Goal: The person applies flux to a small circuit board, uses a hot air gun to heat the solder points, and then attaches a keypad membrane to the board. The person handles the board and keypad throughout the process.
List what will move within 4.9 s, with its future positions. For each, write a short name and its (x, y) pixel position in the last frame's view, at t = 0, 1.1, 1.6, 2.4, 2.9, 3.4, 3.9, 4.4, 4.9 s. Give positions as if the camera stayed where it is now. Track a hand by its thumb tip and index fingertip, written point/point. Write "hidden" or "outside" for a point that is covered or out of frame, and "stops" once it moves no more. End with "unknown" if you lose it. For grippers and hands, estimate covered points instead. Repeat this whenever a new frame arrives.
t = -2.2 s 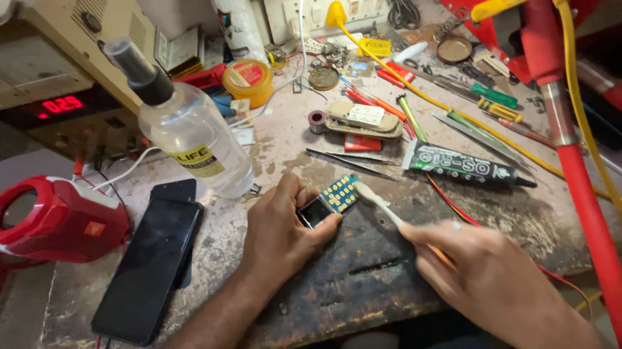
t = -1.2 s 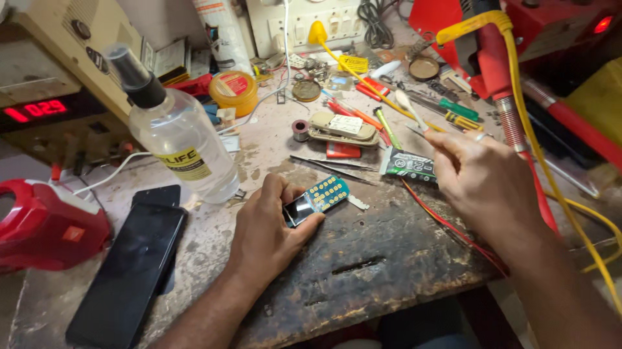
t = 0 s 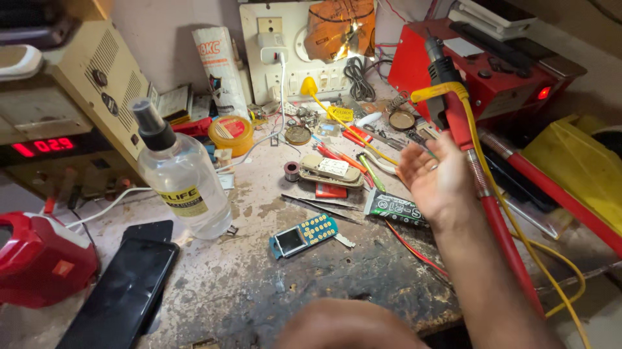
small blue phone circuit board with screen: (304, 236) (317, 249) (318, 250) (318, 241) stops
red hot air gun with black nozzle: (453, 100) (477, 106) (502, 93) (491, 113) (479, 136) (421, 138) (441, 134) (401, 123) (376, 127)
left hand: (415, 339)/(412, 314) (324, 257)/(292, 213) (321, 275)/(296, 217) (319, 271)/(299, 215) (321, 267)/(303, 215) (262, 180)/(294, 180) (321, 267)/(301, 212) (319, 259)/(305, 226) (320, 258)/(305, 230)
right hand: (443, 130)/(420, 140) (525, 134)/(471, 129) (547, 110)/(536, 100) (575, 149)/(542, 140) (537, 159)/(497, 135) (499, 131)/(456, 94) (502, 126)/(457, 103) (432, 110)/(444, 63) (391, 116)/(419, 76)

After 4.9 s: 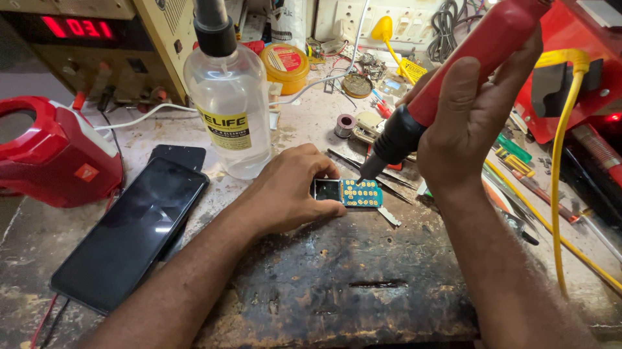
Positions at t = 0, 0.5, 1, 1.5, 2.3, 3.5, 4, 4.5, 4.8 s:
red hot air gun with black nozzle: (442, 87) (441, 88) (440, 88) (434, 92) (437, 91) (434, 88) (431, 88) (418, 94) (411, 99)
right hand: (464, 79)/(509, 39) (462, 77)/(522, 38) (465, 81)/(526, 41) (459, 79)/(518, 35) (460, 78)/(516, 33) (457, 72)/(524, 23) (454, 76)/(524, 30) (440, 84)/(511, 43) (438, 82)/(506, 43)

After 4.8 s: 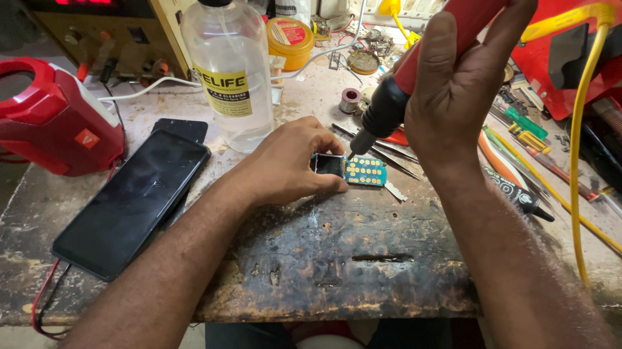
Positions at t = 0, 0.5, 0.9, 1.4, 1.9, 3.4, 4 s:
red hot air gun with black nozzle: (416, 66) (417, 71) (417, 68) (412, 73) (412, 72) (430, 69) (434, 74)
right hand: (445, 46)/(518, 1) (453, 33)/outside (449, 45)/outside (438, 46)/outside (437, 45)/outside (457, 31)/(464, 23) (453, 18)/(456, 50)

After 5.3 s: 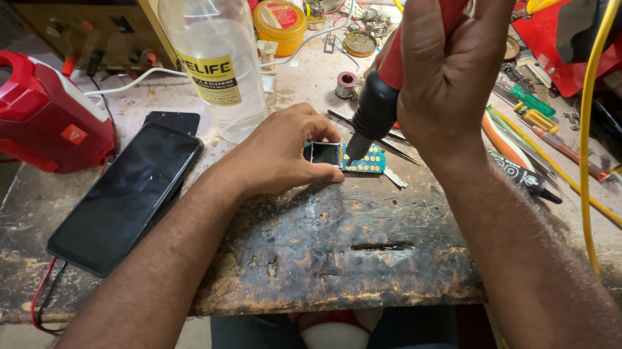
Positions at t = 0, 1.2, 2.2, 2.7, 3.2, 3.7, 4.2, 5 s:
small blue phone circuit board with screen: (345, 156) (344, 156) (344, 156) (344, 157) (347, 158) (347, 154) (348, 154) (355, 164)
red hot air gun with black nozzle: (397, 60) (426, 50) (420, 46) (411, 52) (413, 48) (427, 47) (439, 81) (434, 47)
right hand: (420, 12)/outside outside/(452, 26) (454, 3)/outside outside/(449, 0) (447, 6)/outside (460, 2)/(458, 26) (445, 15)/(428, 42) (469, 12)/(451, 38)

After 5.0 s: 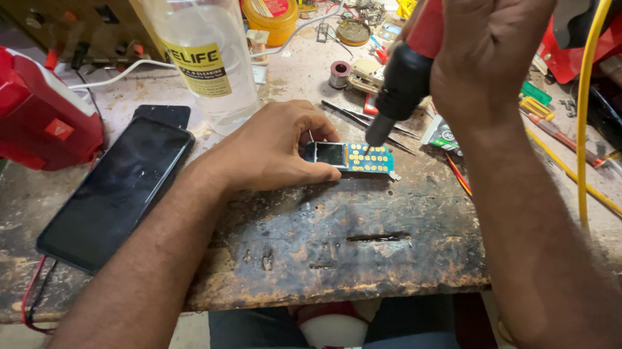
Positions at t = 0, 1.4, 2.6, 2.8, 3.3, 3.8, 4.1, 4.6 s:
small blue phone circuit board with screen: (349, 156) (350, 159) (351, 155) (350, 156) (350, 157) (351, 156) (351, 155) (362, 137)
red hot air gun with black nozzle: (426, 34) (441, 26) (450, 26) (440, 28) (450, 21) (428, 28) (432, 31) outside
left hand: (333, 178)/(331, 142) (334, 178)/(333, 142) (334, 175)/(333, 140) (334, 176)/(334, 140) (335, 177)/(335, 139) (339, 178)/(338, 138) (337, 175)/(335, 137) (346, 161)/(345, 128)
right hand: outside/(443, 24) outside/(472, 19) outside/(481, 11) outside/(468, 22) outside/(477, 19) outside outside outside

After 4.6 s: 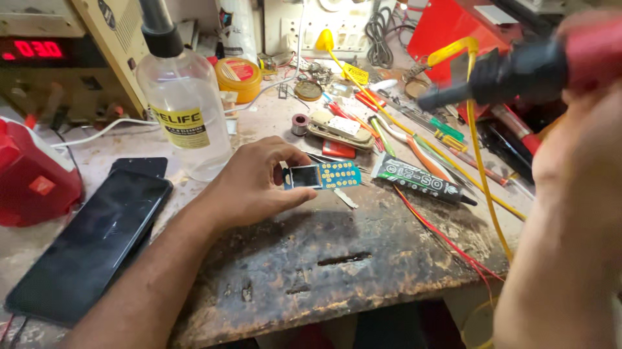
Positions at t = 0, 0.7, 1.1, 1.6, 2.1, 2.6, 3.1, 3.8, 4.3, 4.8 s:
small blue phone circuit board with screen: (322, 175) (308, 144) (297, 133) (289, 129) (319, 167) (320, 169) (315, 165) (312, 178) (303, 178) (302, 186)
red hot air gun with black nozzle: (583, 60) (508, 281) (508, 281) (583, 241) (594, 94) (498, 62) (486, 75) stops
left hand: (309, 196)/(306, 169) (309, 164)/(296, 133) (298, 146)/(285, 124) (288, 138)/(281, 124) (310, 178)/(312, 156) (310, 179)/(309, 159) (305, 181)/(306, 149) (308, 195)/(305, 168) (293, 190)/(295, 162) (294, 202)/(300, 160)
right hand: (611, 60)/(574, 75) (506, 296)/(536, 288) (509, 288)/(565, 295) outside outside (535, 72)/(520, 75) (504, 116)/(478, 116) (361, 205)/(360, 195) (376, 206)/(374, 198) (376, 192)/(377, 183)

